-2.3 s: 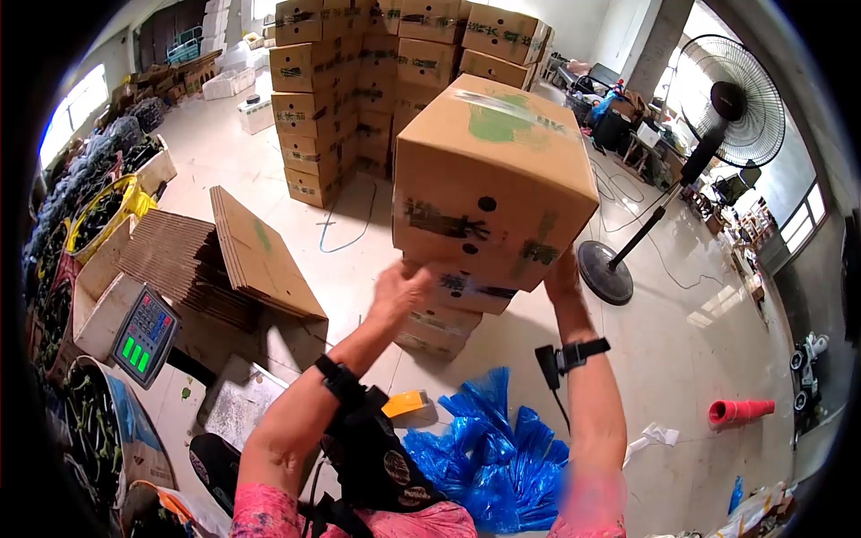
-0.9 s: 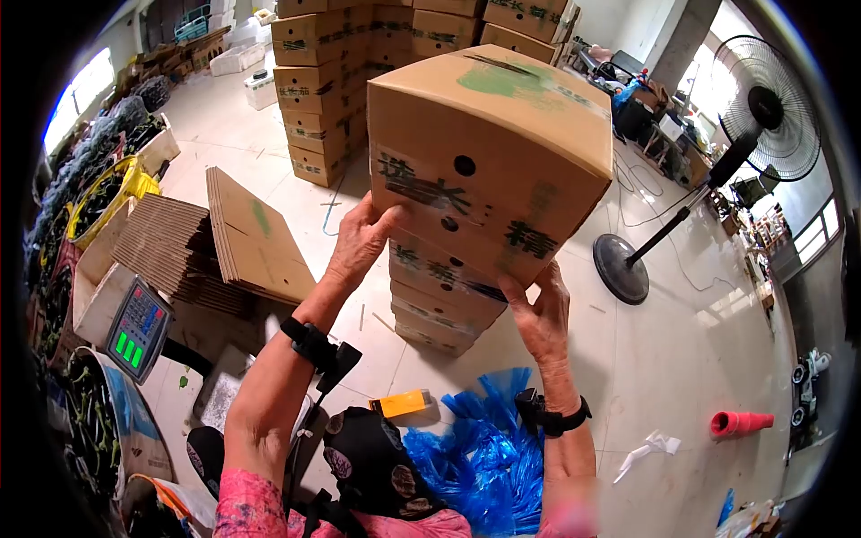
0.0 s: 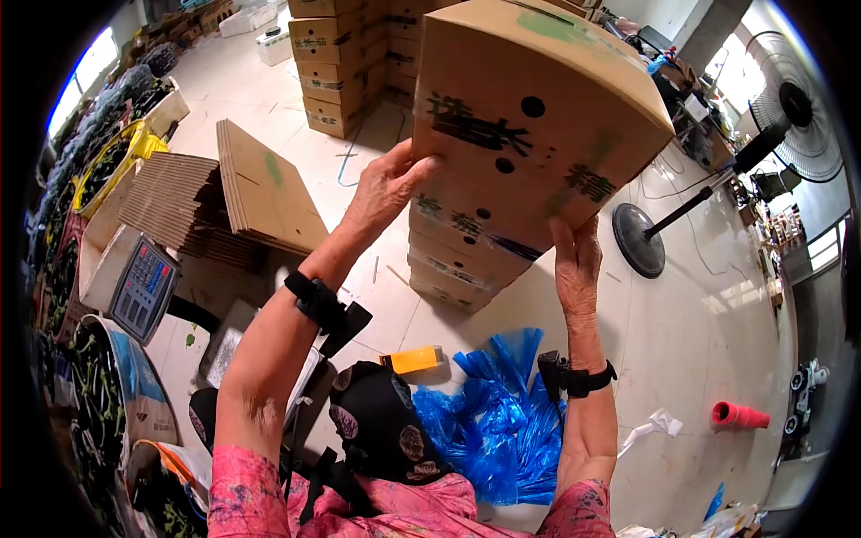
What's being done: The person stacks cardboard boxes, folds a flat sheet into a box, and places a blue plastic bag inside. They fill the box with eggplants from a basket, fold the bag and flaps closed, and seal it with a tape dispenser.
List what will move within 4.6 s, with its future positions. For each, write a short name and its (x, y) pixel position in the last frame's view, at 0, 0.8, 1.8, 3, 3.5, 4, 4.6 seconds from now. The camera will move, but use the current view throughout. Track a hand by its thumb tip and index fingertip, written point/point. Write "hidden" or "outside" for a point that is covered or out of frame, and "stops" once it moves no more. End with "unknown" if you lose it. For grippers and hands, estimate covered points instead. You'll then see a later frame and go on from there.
sealed cardboard box with green print: (535, 118) (540, 121) (540, 121) (540, 121) (540, 121) (578, 117) (594, 106)
stack of sealed cardboard boxes: (471, 245) (471, 245) (471, 245) (471, 245) (483, 214) (495, 220) (504, 210)
left hand: (435, 158)/(435, 146) (347, 351)/(352, 352) (333, 376)/(337, 376) (452, 317)/(446, 283) (440, 255)/(431, 229) (450, 264)/(446, 233) (457, 269)/(450, 238)
right hand: (556, 220)/(576, 196) (483, 269)/(476, 267) (451, 319)/(449, 318) (511, 291)/(507, 284) (497, 310)/(505, 302) (535, 307)/(543, 291) (542, 308)/(550, 297)

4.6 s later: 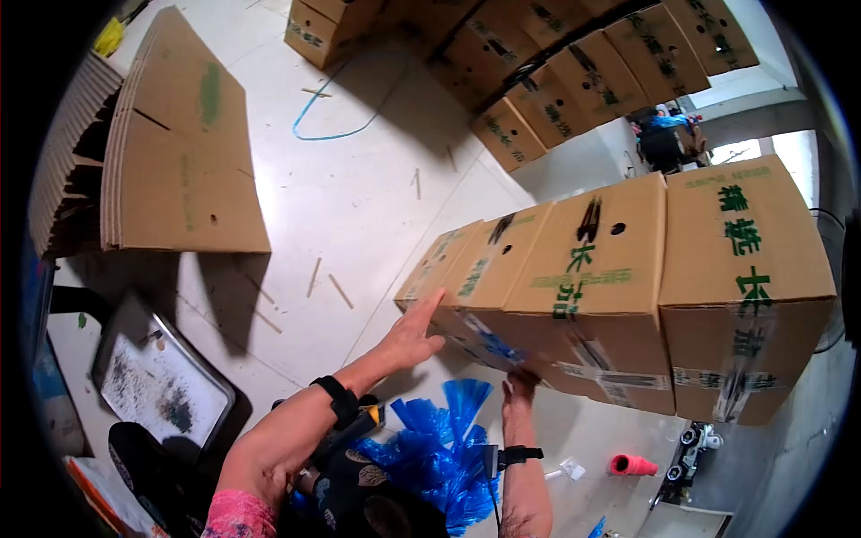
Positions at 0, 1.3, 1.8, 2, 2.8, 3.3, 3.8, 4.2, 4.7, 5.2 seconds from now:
sealed cardboard box with green print: (744, 289) (736, 328) stops
stack of sealed cardboard boxes: (531, 289) (520, 361) stops
foldable cardboard carton: (191, 148) (191, 148) (193, 117) (193, 214) (138, 465) (131, 458) (119, 455) (131, 470) (125, 454) (126, 470)
left hand: (440, 342)/(439, 291) (111, 244)/(91, 204) (157, 219)/(136, 162) (77, 306)/(60, 246) unknown
right hand: (508, 377)/(519, 366) (371, 397)/(375, 384) (333, 403)/(335, 391) (334, 389)/(338, 370) unknown

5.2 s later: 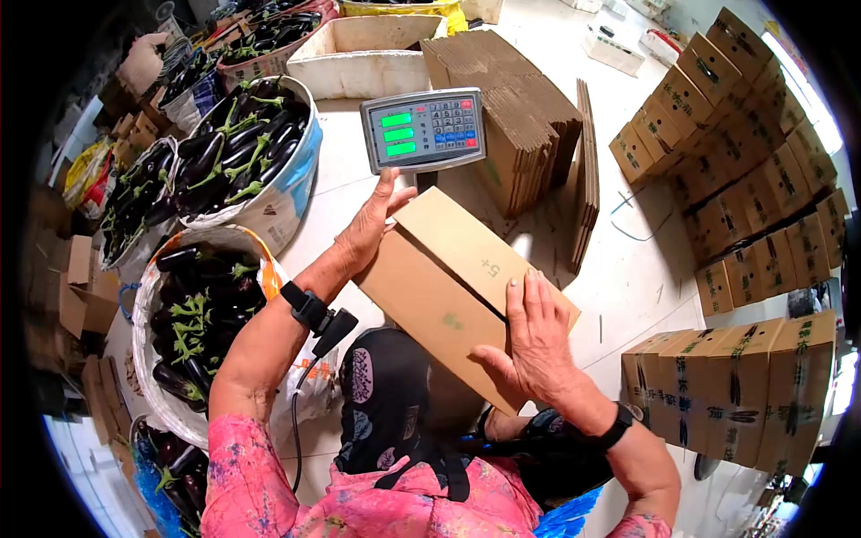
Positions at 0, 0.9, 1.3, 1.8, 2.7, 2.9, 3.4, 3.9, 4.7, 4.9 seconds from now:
foldable cardboard carton: (460, 299) (462, 288) (459, 281) (463, 292) (470, 299) (471, 298) (476, 309) stops
yellow tape dispenser: (553, 394) (553, 394) (554, 394) (555, 394) (533, 261) (529, 258) (532, 269) (519, 267) (508, 273) (504, 271)
left hand: (391, 171)/(403, 177) (404, 202)/(401, 199) (405, 200)/(404, 199) (430, 205)/(427, 204) (423, 210)/(422, 204) (422, 209)/(419, 202) (457, 225)/(470, 244) (451, 228)/(462, 241) (345, 219)/(346, 235) (382, 247)/(381, 261)
right hand: (483, 347)/(523, 279) (578, 260)/(580, 245) (624, 323)/(630, 307) (563, 402)/(569, 393) (531, 305)/(556, 252) (521, 296)/(541, 246) (514, 306)/(540, 253) (500, 303)/(528, 250) (500, 305)/(530, 262) (498, 301)/(526, 260)

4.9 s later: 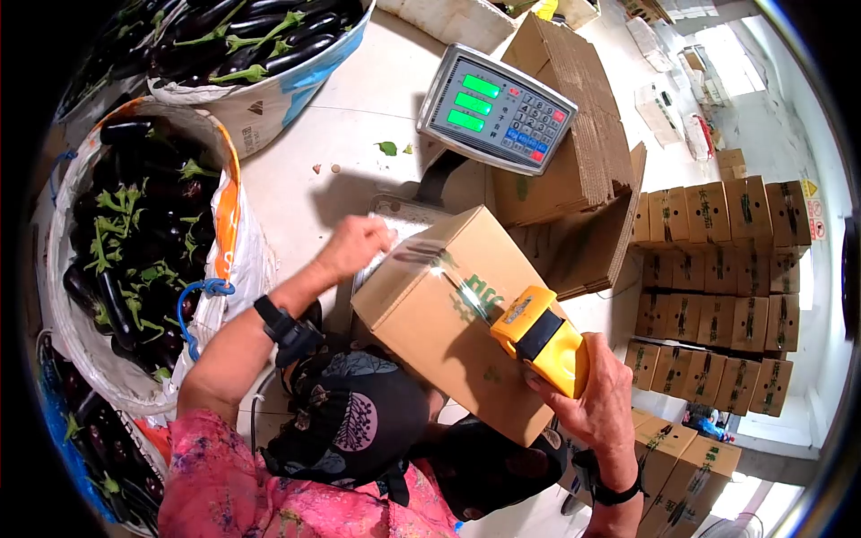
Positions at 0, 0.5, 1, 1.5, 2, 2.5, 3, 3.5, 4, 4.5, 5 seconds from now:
foldable cardboard carton: (451, 320) (455, 319) (461, 323) (464, 327) (459, 338) (494, 340) (504, 344) (512, 357) (513, 354) (528, 360) (531, 357)
yellow tape dispenser: (542, 343) (541, 343) (542, 348) (540, 356) (544, 352) (588, 420) (573, 424) (549, 433) (554, 406) (501, 408) (518, 412)
left hand: (394, 230)/(383, 245) (401, 256)/(396, 255) (481, 203)/(507, 220) (505, 216)/(510, 223) (524, 275)/(531, 234) (519, 258)/(527, 235) (525, 256)/(532, 231) (528, 261)/(540, 237) (528, 254)/(541, 232) (536, 254)/(542, 231) (536, 247)/(534, 217)
right hand: (535, 383)/(579, 354) (536, 380)/(576, 352) (537, 384)/(578, 360) (537, 391)/(578, 371) (549, 395)/(582, 366) (582, 442)/(608, 426) (562, 441)/(585, 423) (537, 445)/(558, 432) (521, 395)/(523, 386) (498, 403)/(505, 404) (560, 372)/(536, 377)

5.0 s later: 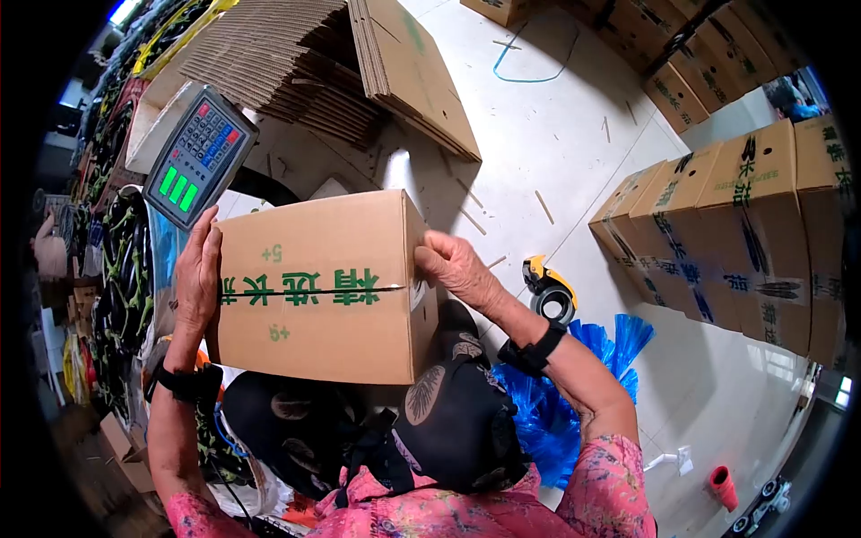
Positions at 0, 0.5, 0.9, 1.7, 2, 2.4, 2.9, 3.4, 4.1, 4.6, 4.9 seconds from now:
foldable cardboard carton: (320, 288) (318, 294) (306, 301) (313, 289) (320, 288) (343, 288) (355, 289) (329, 298) (313, 295) (313, 304) (313, 304)
blue plastic bag: hidden hidden hidden hidden hidden hidden hidden hidden (607, 403) (616, 391) (624, 397)
left hand: (212, 231)/(212, 207) (207, 230)/(210, 216) (174, 266)/(189, 252) (211, 306)/(224, 287) (229, 308)/(228, 296) (229, 306)/(248, 296) (275, 318)/(300, 310) (248, 316)/(223, 296) (237, 318)/(234, 296) (244, 342)/(245, 319) (397, 452)/(412, 426)
right hand: (417, 248)/(419, 272) (415, 288)/(429, 291) (415, 258)/(416, 247) (309, 438)/(294, 427) (296, 328)/(312, 278) (382, 258)/(377, 260) (369, 254)/(371, 259) (427, 342)/(435, 300) (586, 421)/(595, 423) (607, 399)/(609, 400) (644, 385)/(638, 385)

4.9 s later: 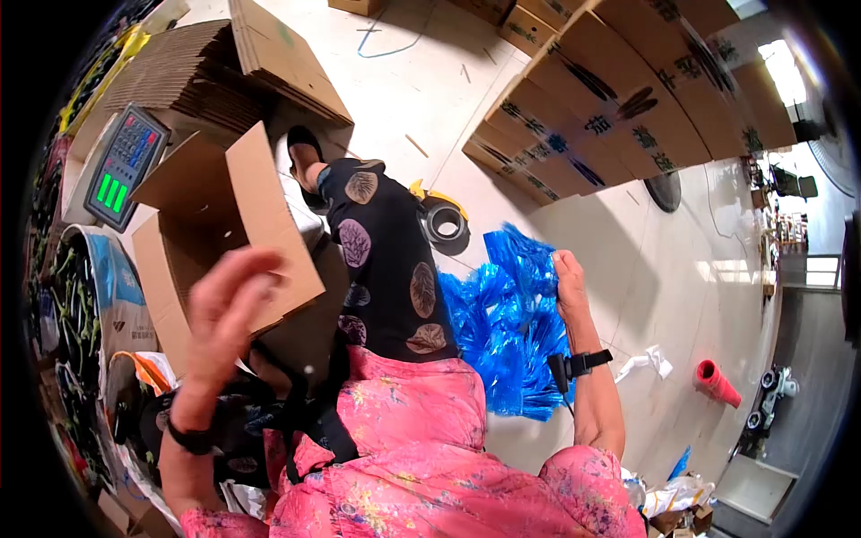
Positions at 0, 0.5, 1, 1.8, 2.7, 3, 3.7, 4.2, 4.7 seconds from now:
blue plastic bag: (538, 276) (454, 235) (208, 172) (184, 223) (157, 271) (164, 266) (198, 271) (153, 256) (141, 227)
left hand: (264, 283)/(277, 259) (385, 296)/(397, 292) (115, 191)/(126, 188) (167, 223)/(169, 193) (181, 262)/(177, 223) (202, 280)/(199, 247) (277, 405)/(277, 388) (136, 247)/(138, 238) (86, 232)/(94, 227)
right hand: (553, 256)/(547, 260) (500, 150)/(496, 98) (364, 55)/(349, 29) (212, 286)/(202, 277) (176, 206)/(186, 219) (182, 184)/(176, 198) (245, 125)/(227, 142) (169, 198)/(159, 205) (210, 155)/(199, 158)

